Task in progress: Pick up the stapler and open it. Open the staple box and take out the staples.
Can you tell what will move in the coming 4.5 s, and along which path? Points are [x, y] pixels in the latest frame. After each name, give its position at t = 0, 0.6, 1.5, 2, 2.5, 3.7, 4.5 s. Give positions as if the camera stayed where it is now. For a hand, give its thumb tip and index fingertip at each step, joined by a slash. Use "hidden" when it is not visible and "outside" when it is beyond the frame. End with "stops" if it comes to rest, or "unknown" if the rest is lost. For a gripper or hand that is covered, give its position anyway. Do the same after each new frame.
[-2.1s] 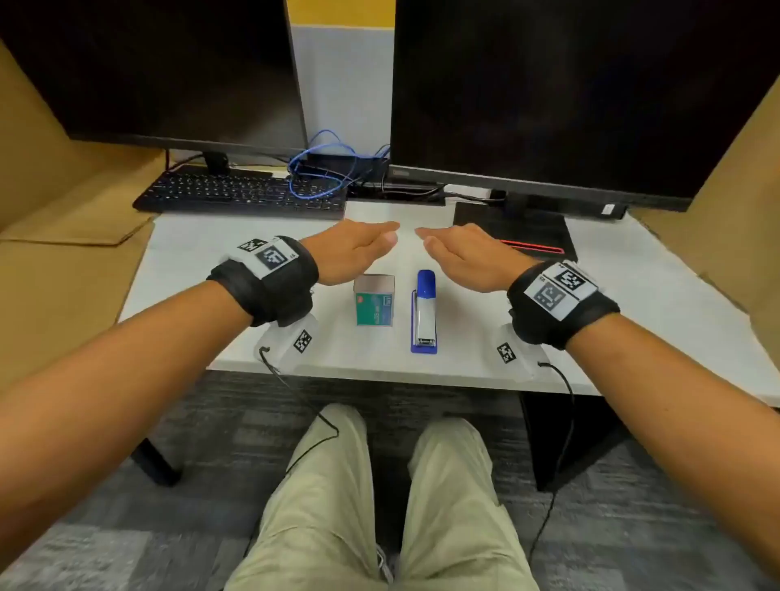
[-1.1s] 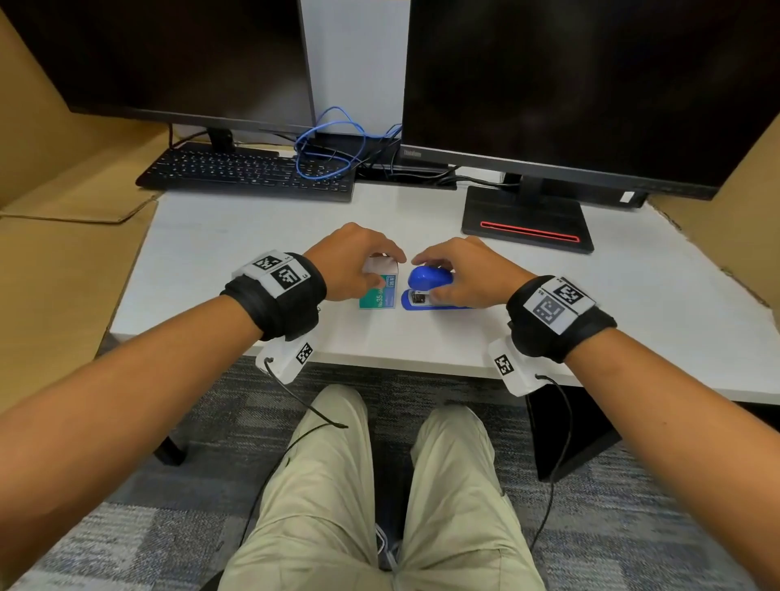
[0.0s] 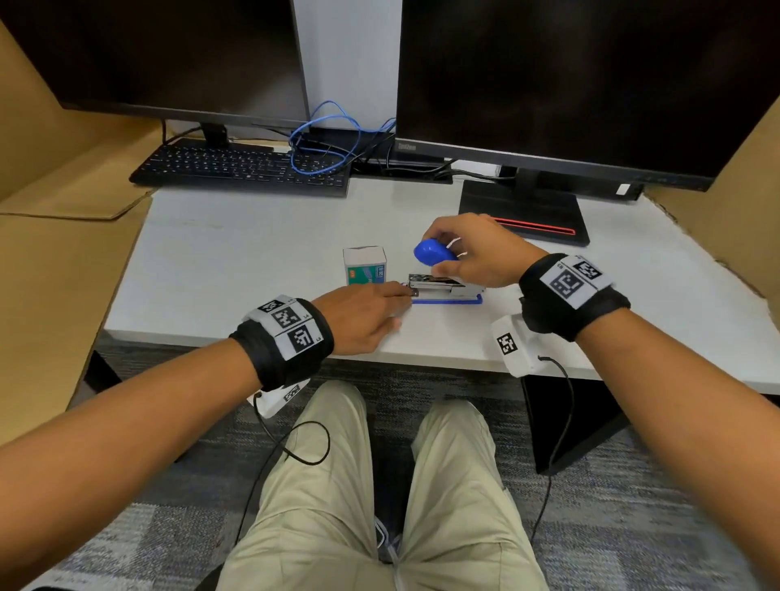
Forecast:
blue stapler: [444, 284] [457, 288] [464, 287] [425, 287] stops
left hand: [397, 321]/[410, 303] [392, 316]/[411, 301] [386, 315]/[406, 302] [367, 264]/[357, 243] [364, 267]/[350, 250] [360, 257]/[350, 242] [359, 282]/[356, 252]
right hand: [432, 272]/[424, 248] [520, 259]/[515, 244] [520, 289]/[520, 285] [407, 261]/[406, 248] [366, 255]/[364, 247] [368, 226]/[366, 223] [379, 252]/[368, 250]

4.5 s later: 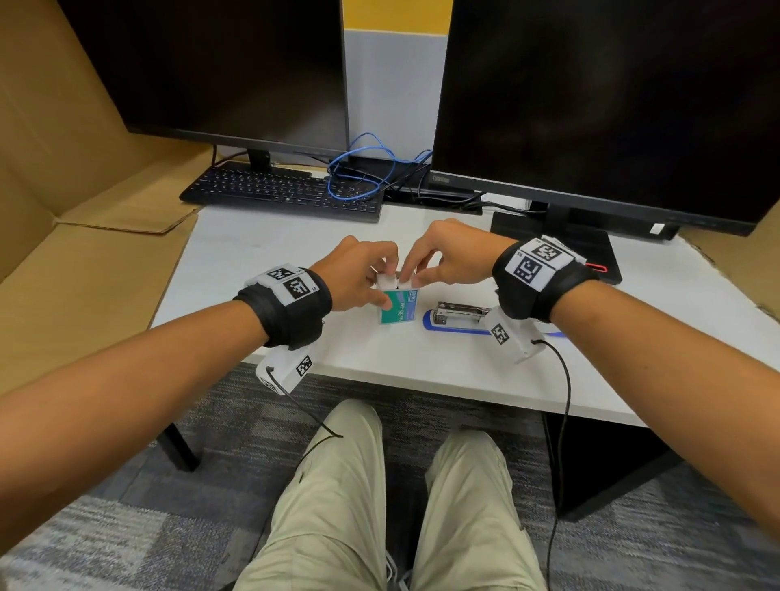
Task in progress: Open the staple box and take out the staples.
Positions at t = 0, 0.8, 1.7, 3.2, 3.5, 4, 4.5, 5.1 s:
strip of metal staples: hidden hidden hidden [389, 261] [394, 261] [413, 242] [402, 252] [404, 266]
left hand: [390, 308]/[389, 278] [387, 306]/[373, 284] [388, 305]/[369, 283] [386, 305]/[365, 282] [389, 305]/[372, 285] [385, 282]/[387, 259] [376, 265]/[381, 246] [385, 257]/[386, 247]
right hand: [411, 279]/[400, 277] [413, 282]/[384, 288] [408, 276]/[412, 276] [399, 263]/[398, 261] [403, 266]/[406, 262] [416, 252]/[416, 243] [404, 262]/[407, 259] [409, 275]/[406, 267]

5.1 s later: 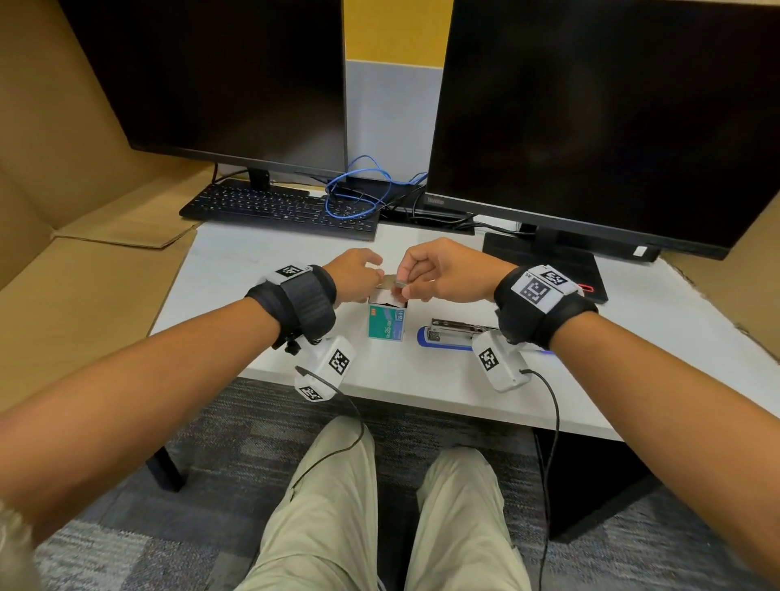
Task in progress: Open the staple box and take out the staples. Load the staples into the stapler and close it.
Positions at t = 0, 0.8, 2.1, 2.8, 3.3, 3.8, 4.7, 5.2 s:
blue stapler: [458, 335] [458, 335] [458, 335] [458, 335] [458, 335] [458, 335] [466, 337] [479, 336]
small green staple box: [386, 314] [389, 317] [387, 315] [379, 292] stops
strip of metal staples: [400, 284] [410, 266] [413, 292] [449, 322] [450, 325] [453, 325] hidden hidden
left hand: [381, 275]/[382, 265] [385, 299]/[386, 288] [385, 308]/[387, 301] [440, 326]/[449, 311] [441, 323]/[442, 316] [447, 322]/[446, 320] [438, 322]/[449, 322] [436, 320]/[443, 326]
right hand: [404, 293]/[402, 285] [414, 276]/[414, 268] [413, 301]/[411, 290] [453, 329]/[455, 317] [454, 332]/[457, 321] [455, 339]/[457, 322] [484, 347]/[479, 327] [532, 354]/[517, 331]

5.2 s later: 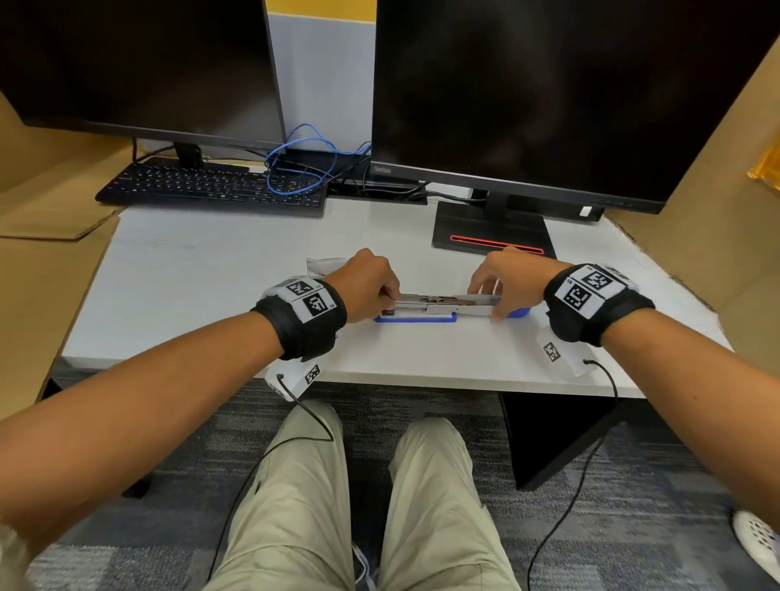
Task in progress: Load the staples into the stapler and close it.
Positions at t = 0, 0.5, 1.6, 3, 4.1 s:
blue stapler: [434, 307] [432, 305] [415, 301] [396, 286] [379, 253]
small green staple box: [324, 268] [324, 268] [324, 268] [329, 281] [332, 236]
left hand: [388, 294]/[397, 299] [391, 296]/[398, 298] [395, 313]/[391, 285] [335, 276]/[320, 266] [336, 230]/[325, 228]
right hand: [487, 320]/[471, 299] [487, 295]/[475, 277] [409, 307]/[407, 284] [389, 282]/[397, 265] [364, 246]/[384, 236]

